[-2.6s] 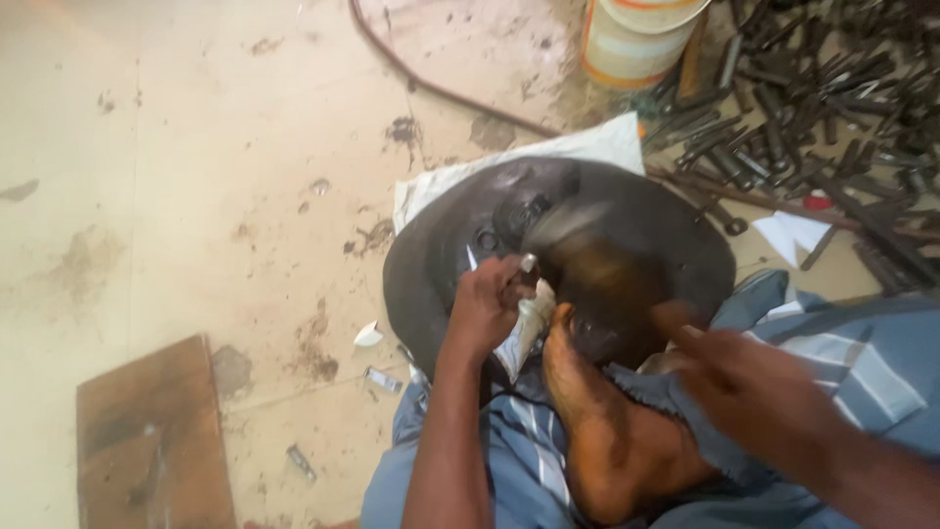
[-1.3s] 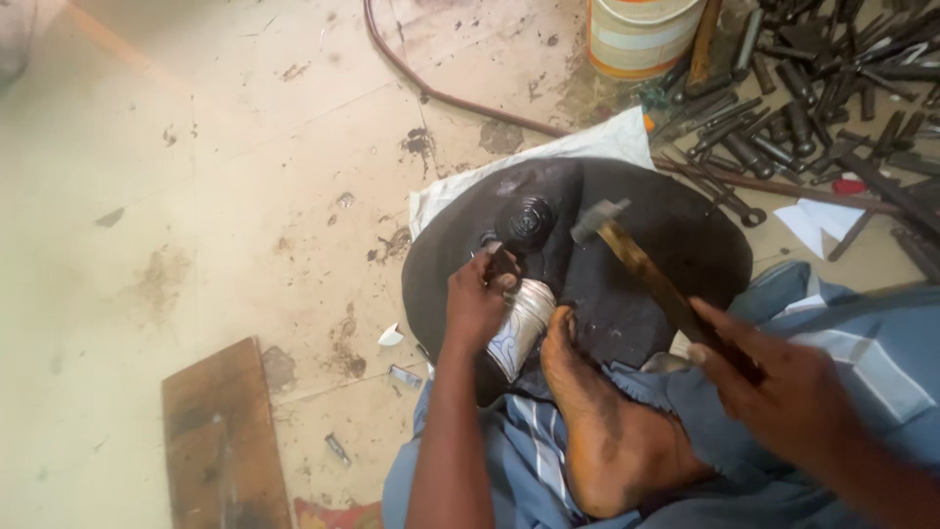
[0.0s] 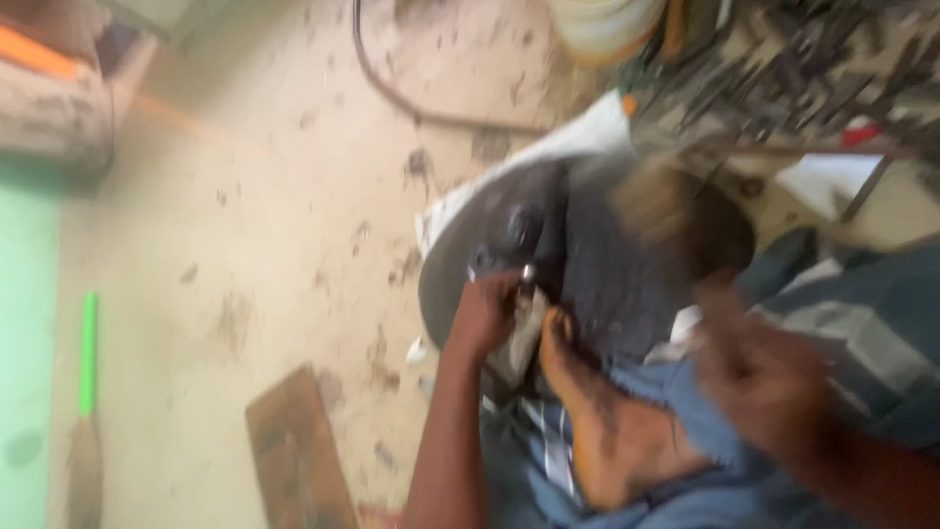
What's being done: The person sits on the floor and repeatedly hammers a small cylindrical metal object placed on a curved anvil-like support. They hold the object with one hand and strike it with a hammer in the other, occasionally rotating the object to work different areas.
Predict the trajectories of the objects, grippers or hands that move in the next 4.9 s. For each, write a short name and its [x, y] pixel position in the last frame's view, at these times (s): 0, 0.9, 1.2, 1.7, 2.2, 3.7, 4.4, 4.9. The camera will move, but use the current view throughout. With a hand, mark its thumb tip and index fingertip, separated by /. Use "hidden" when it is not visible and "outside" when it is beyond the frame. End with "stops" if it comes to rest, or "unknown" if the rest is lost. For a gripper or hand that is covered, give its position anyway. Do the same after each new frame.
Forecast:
wooden-handled hammer: [679, 247] [645, 292] [649, 286] [669, 266] [646, 268] [532, 269] [565, 216] [560, 309]
embossed silver cup: [520, 338] [500, 347] [516, 346] [524, 336] [523, 347] stops
small steel punch: [526, 282] [422, 350] [436, 352] [436, 347] [475, 308] [493, 313] [507, 280] [506, 297]
left hand: [510, 304]/[523, 289] [428, 348]/[441, 346] [439, 344]/[451, 344] [443, 344]/[444, 348] [489, 311]/[479, 299] [508, 317]/[502, 304] [518, 297]/[519, 290] [514, 306]/[512, 296]
right hand: [678, 347]/[679, 300] [680, 358]/[682, 308] [682, 356]/[684, 310] [703, 335]/[708, 287] [699, 336]/[693, 285] [613, 336]/[579, 275] [628, 328]/[600, 274] [650, 377]/[635, 340]

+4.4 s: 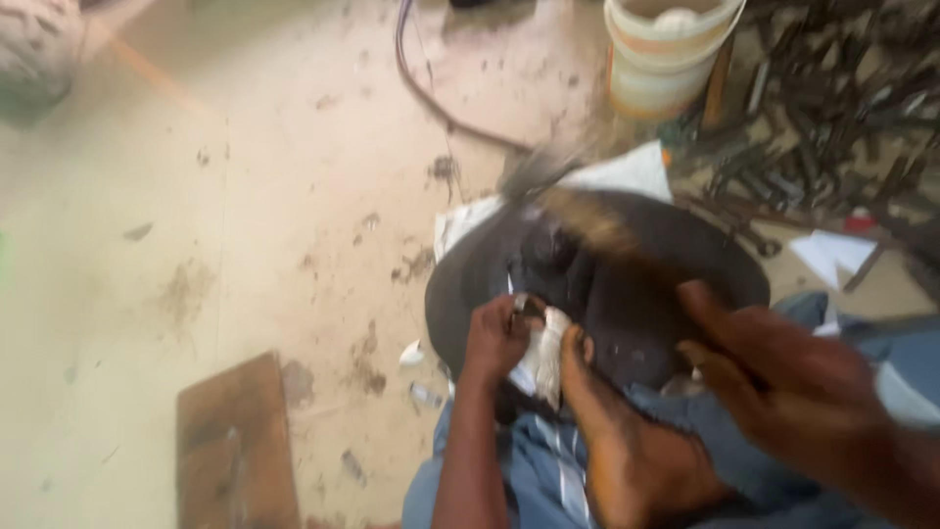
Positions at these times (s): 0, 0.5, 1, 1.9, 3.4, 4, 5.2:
wooden-handled hammer: [624, 247] [588, 343] [654, 357] [660, 381] [599, 319] [595, 295] [662, 208]
small steel punch: [526, 307] [519, 325] [531, 324] [542, 335] [505, 314] [510, 306] [520, 294]
left hand: [534, 326]/[536, 319] [526, 335]/[526, 324] [526, 348]/[528, 332] [532, 355]/[531, 344] [514, 325]/[511, 313] [522, 328]/[519, 319] [525, 323]/[522, 313]
right hand: [671, 370]/[655, 310] [673, 427]/[665, 386] [690, 452]/[678, 417] [691, 488]/[694, 464] [650, 386]/[632, 319] [651, 312]/[636, 271] [672, 312]/[672, 258]

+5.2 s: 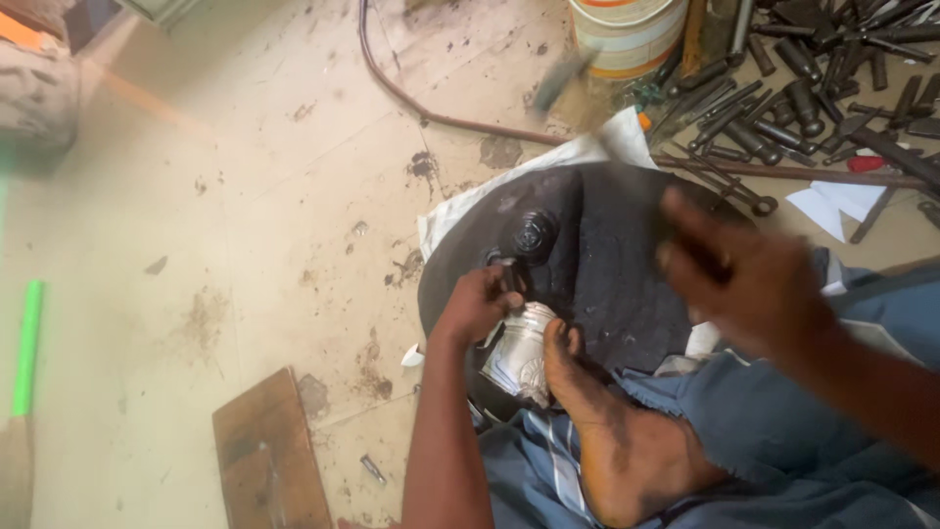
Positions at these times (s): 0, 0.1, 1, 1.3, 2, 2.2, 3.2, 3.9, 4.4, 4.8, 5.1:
wooden-handled hammer: [632, 173] [594, 282] [611, 326] [632, 334] [684, 288] [691, 276] [507, 286] [388, 341] [447, 334] [494, 334] [525, 347]
small steel punch: [508, 276] [513, 289] [532, 313] [535, 326] [453, 359] [460, 365] [470, 331] [463, 335] [465, 337] [473, 335] [484, 342]
left hand: [517, 305]/[513, 295] [518, 304]/[515, 290] [521, 324]/[526, 305] [524, 343]/[524, 322] [466, 356]/[468, 356] [469, 355]/[468, 366] [484, 330]/[478, 324] [477, 333]/[473, 328] [482, 336]/[475, 332] [493, 339]/[485, 335] [497, 338]/[487, 329]
right hand: [653, 285]/[649, 226] [659, 319]/[647, 259] [687, 383]/[686, 330] [696, 394]/[692, 343] [717, 366]/[726, 314] [726, 356]/[736, 310] [575, 349]/[545, 281] [465, 372]/[419, 337] [532, 368]/[483, 319] [596, 377]/[558, 325] [620, 373]/[602, 327]

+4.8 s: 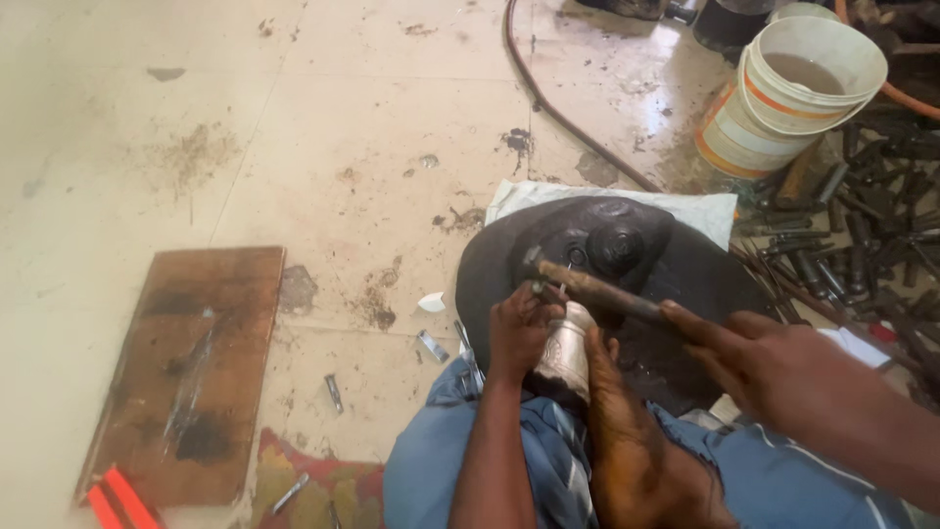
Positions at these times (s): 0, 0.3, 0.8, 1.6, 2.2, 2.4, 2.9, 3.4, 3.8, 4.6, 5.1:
wooden-handled hammer: [609, 294] [622, 321] [690, 299] [672, 320] [776, 240] [676, 298] [728, 289] [666, 318] [668, 334] [752, 340] [727, 335]
embossed silver cup: [564, 353] [564, 353] [564, 353] [564, 353] [564, 353] [564, 353] [564, 353] [564, 353] [564, 353] [564, 353] [554, 330]
small steel punch: [546, 292] [551, 305] [557, 295] [577, 290] [570, 278] [574, 285] [590, 270] [581, 290] [585, 301] [490, 299] [476, 325]
left hand: [564, 306]/[560, 297] [566, 307]/[562, 294] [577, 306]/[574, 295] [593, 282]/[590, 283] [568, 293]/[577, 284] [582, 294]/[584, 287] [595, 288]/[593, 284] [587, 295]/[585, 290] [594, 296]/[594, 286] [528, 291]/[518, 290] [496, 320]/[494, 321]
right hand: [713, 370]/[688, 310] [727, 377]/[716, 332] [756, 413]/[758, 378] [739, 424]/[736, 360] [783, 370]/[813, 296] [729, 369]/[718, 308] [749, 392]/[759, 336] [739, 411]/[747, 405] [706, 429]/[714, 376] [739, 407]/[758, 368] [729, 402]/[745, 363]

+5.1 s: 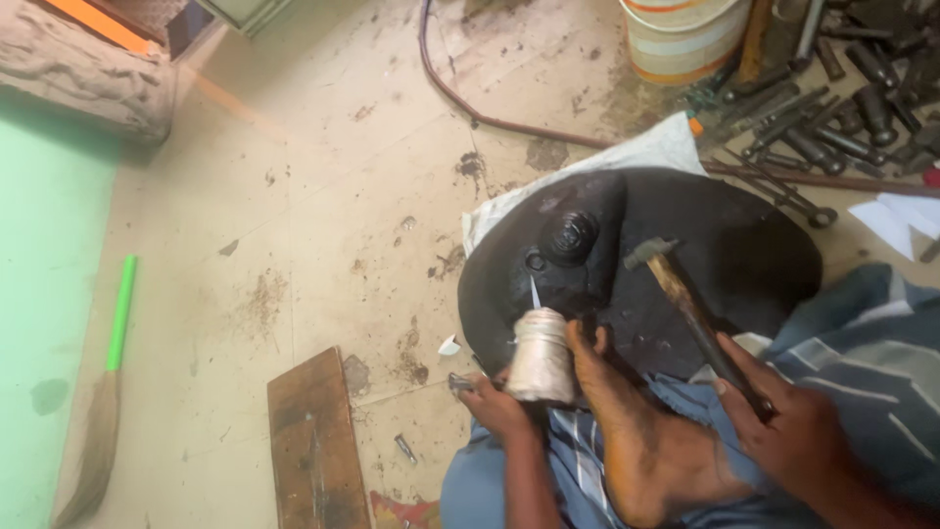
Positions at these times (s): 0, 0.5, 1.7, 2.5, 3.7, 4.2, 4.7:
wooden-handled hammer: [692, 314] [719, 304] [552, 329] [587, 301] [605, 359] [663, 318] [637, 350]
small steel punch: [463, 384] [475, 339] [498, 349] [517, 315] [534, 336] [542, 312] [549, 337]
left hand: [475, 374]/[483, 370] [504, 351]/[494, 340] [507, 341]/[502, 330] [521, 339]/[524, 330] [531, 331]/[536, 316] [539, 328]/[546, 310] [541, 332]/[544, 322]
right hand: [713, 388]/[721, 338] [752, 393]/[757, 342] [664, 392]/[609, 366] [691, 416]/[647, 347] [711, 434]/[686, 378] [720, 409]/[715, 366] [709, 429]/[708, 407]

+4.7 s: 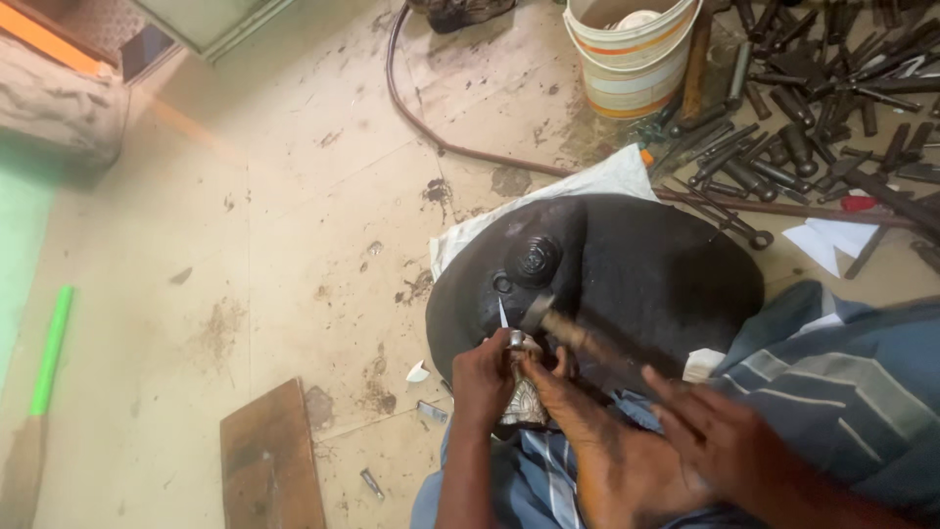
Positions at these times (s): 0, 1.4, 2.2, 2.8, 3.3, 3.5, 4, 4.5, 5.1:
wooden-handled hammer: [602, 351] [563, 337] [633, 336] [600, 351] [637, 343] [640, 338] [650, 316] [628, 302] [406, 379]
embossed silver cup: [523, 388] [523, 388] [523, 388] [523, 388] [510, 386] [513, 371] [521, 367] [521, 381] [521, 381]
small steel punch: [517, 342] [492, 344] [509, 319] [516, 333] [443, 423] [439, 394] [442, 389] [459, 359] [468, 360]
left hand: [508, 338]/[511, 327] [492, 337]/[493, 327] [509, 350]/[506, 336] [507, 349]/[514, 332] [448, 395]/[453, 387] [460, 386]/[460, 382] [457, 390]/[452, 394] [469, 358]/[458, 346] [481, 370]/[474, 355]
right hand: [673, 427]/[671, 405] [634, 391]/[608, 340] [669, 427]/[665, 388] [660, 442]/[654, 418] [663, 403]/[664, 351] [666, 399]/[668, 353] [683, 379]/[688, 335] [680, 374]/[674, 317] [506, 390]/[467, 363]

